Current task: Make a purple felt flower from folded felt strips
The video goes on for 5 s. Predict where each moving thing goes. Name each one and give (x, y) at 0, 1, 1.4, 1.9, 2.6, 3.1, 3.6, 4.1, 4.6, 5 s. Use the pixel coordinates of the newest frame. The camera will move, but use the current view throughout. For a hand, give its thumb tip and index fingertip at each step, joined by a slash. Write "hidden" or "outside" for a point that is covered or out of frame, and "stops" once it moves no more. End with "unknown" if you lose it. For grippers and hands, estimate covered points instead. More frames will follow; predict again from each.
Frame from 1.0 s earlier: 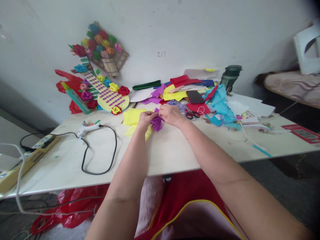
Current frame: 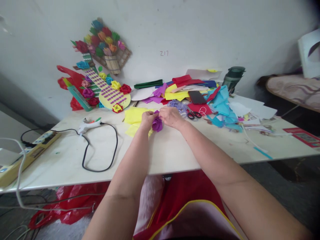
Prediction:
purple paper flower: (157, 123) (158, 121) (158, 123) (158, 121) (161, 116) (159, 117) (152, 110) stops
left hand: (160, 113)/(155, 117) (161, 113)/(158, 115) (160, 114)/(157, 115) (157, 109)/(155, 113) (161, 108)/(161, 112) (162, 116)/(159, 114) (152, 108)/(150, 109) (155, 109)/(150, 109) (154, 108)/(149, 110) (156, 112)/(153, 110)
right hand: (160, 116)/(160, 118) (160, 113)/(160, 116) (159, 115)/(159, 118) (159, 115)/(159, 116) (166, 111)/(164, 111) (163, 110)/(162, 109) (157, 115)/(160, 119) (157, 117)/(159, 119) (157, 116)/(157, 117) (160, 117)/(160, 120)

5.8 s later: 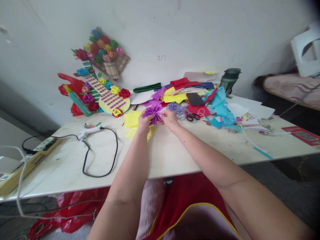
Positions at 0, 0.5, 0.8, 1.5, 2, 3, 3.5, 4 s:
purple paper flower: (153, 114) (154, 114) (155, 114) (157, 118) (156, 117) (150, 115) (146, 113) (155, 116)
left hand: (156, 115)/(151, 110) (158, 113)/(153, 112) (157, 113)/(152, 113) (157, 115)/(154, 115) (156, 113)/(153, 114) (148, 109)/(146, 112) (142, 106)/(141, 110) (154, 111)/(151, 113)
right hand: (159, 115)/(158, 116) (158, 115)/(159, 115) (160, 116)/(160, 115) (161, 119)/(160, 118) (160, 117)/(162, 116) (168, 106)/(169, 107) (196, 100)/(197, 99) unknown

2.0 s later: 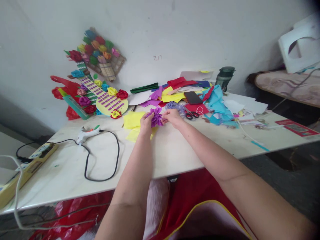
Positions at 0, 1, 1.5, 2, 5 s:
purple paper flower: (157, 117) (150, 115) (146, 113) (155, 116) (107, 120)
left hand: (156, 113)/(153, 114) (148, 109)/(146, 113) (142, 107)/(141, 111) (154, 111)/(151, 113) (99, 121)/(100, 124)
right hand: (160, 117)/(162, 116) (167, 106)/(169, 107) (195, 99)/(195, 98) unknown

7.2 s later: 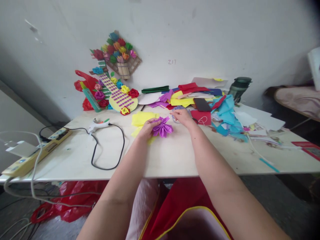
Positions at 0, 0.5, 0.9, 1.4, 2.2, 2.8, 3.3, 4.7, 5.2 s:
thin wooden stick: (167, 109) (164, 113) (162, 118) (161, 119) stops
right hand: (171, 112)/(173, 118) (167, 115)/(169, 119) (165, 118)/(162, 118) (165, 120)/(164, 122) (164, 122)/(161, 122) (163, 122)/(159, 122) (162, 122)/(159, 121) (162, 121)/(161, 123) (161, 120)/(162, 122)

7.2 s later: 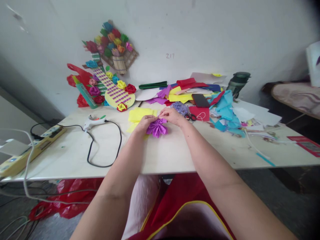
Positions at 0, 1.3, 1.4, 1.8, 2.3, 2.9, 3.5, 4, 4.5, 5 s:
purple paper flower: (157, 127) (157, 125) (157, 125) (157, 124) (158, 125) (159, 126) (158, 123) (156, 120) (158, 116) (156, 115)
thin wooden stick: (158, 117) (159, 115) (159, 115) (159, 115) (160, 116) (160, 117) (160, 115) (159, 113) stops
left hand: (159, 118)/(156, 121) (158, 116)/(157, 118) (158, 116)/(157, 118) (158, 117)/(157, 119) (159, 118)/(156, 121) (159, 119)/(157, 121) (155, 116)/(156, 116) (151, 113)/(151, 107) (154, 113)/(152, 106) (152, 111)/(149, 110)
right hand: (160, 118)/(160, 120) (160, 117)/(159, 117) (160, 117)/(159, 117) (160, 117)/(159, 118) (161, 118)/(159, 118) (161, 119)/(161, 121) (161, 117)/(161, 119) (161, 114)/(161, 117) (162, 111)/(162, 113) (161, 110)/(161, 112)

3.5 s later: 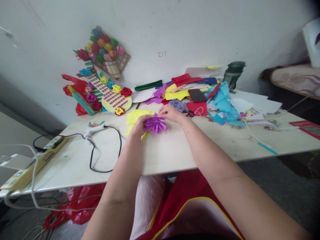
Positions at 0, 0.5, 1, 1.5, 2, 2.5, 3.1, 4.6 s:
purple paper flower: (155, 123) (154, 121) (155, 116) (153, 115) (151, 117) (151, 117) (151, 119) (153, 122)
left hand: (152, 116)/(153, 117) (148, 114)/(147, 108) (150, 114)/(148, 107) (148, 112)/(145, 111) (152, 115)/(147, 112) (152, 114)/(147, 113) (153, 115)/(149, 113) (152, 115)/(150, 118)
right hand: (158, 117)/(158, 119) (158, 114)/(158, 117) (159, 111)/(159, 113) (158, 110)/(158, 112) (157, 111)/(157, 113) (156, 112)/(157, 115) (156, 112)/(155, 114) (155, 115)/(154, 116)

